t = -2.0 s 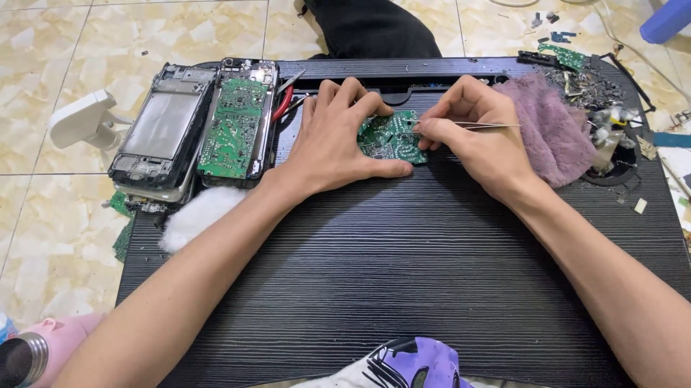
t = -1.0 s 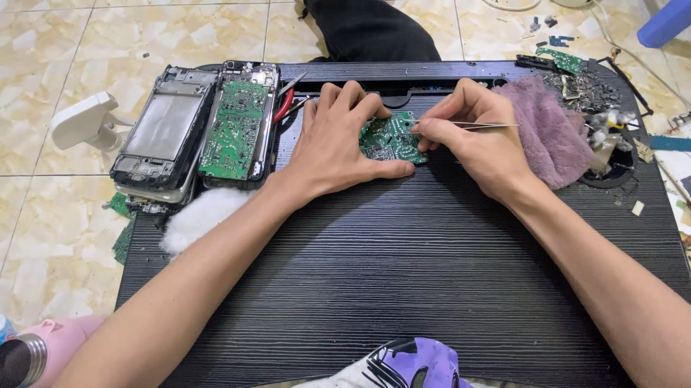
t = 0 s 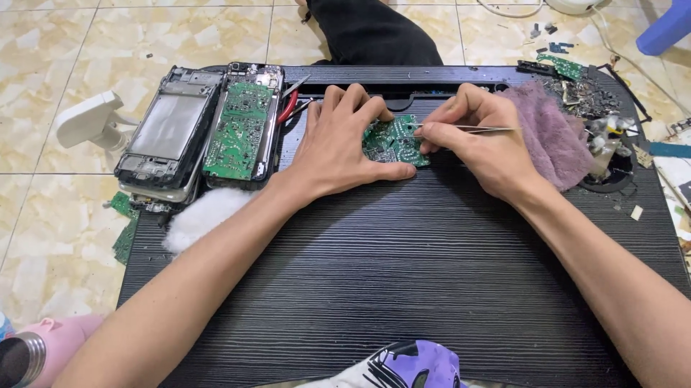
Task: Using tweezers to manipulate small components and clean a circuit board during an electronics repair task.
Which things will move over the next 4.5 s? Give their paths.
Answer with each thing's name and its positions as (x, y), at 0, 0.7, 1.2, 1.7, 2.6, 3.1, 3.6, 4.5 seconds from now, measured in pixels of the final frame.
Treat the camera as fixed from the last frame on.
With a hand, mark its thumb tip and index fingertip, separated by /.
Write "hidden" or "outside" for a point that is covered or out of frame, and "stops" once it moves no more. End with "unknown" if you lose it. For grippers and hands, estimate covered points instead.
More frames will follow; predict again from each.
metal tweezers: (464, 128) (457, 127) (454, 126) (469, 120) (453, 120) (450, 121) stops
left hand: (413, 178)/(387, 123) (412, 180)/(388, 116) (410, 179)/(387, 119) (404, 179)/(389, 118) (391, 176)/(380, 119) (392, 178)/(382, 119) (393, 177)/(382, 122) (400, 175)/(381, 125)
right hand: (426, 133)/(447, 129) (420, 130)/(433, 123) (420, 132)/(428, 124) (424, 124)/(436, 119) (411, 129)/(419, 123) (416, 131)/(427, 125) (410, 136)/(422, 131) (408, 137)/(419, 131)

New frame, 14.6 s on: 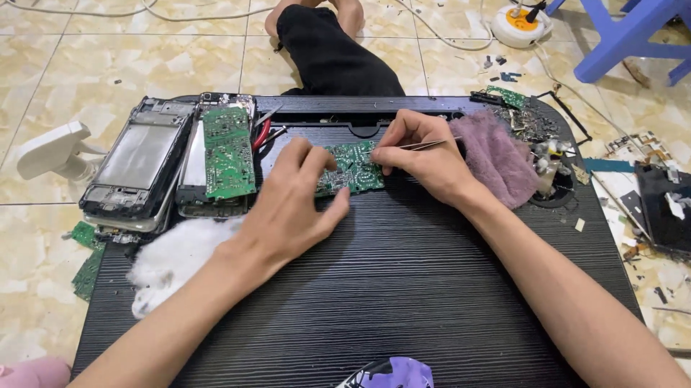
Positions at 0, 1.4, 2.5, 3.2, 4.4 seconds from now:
left hand: (342, 190)/(330, 167) (369, 181)/(349, 139) (370, 182)/(350, 140) (369, 182)/(349, 141) (375, 184)/(354, 139)

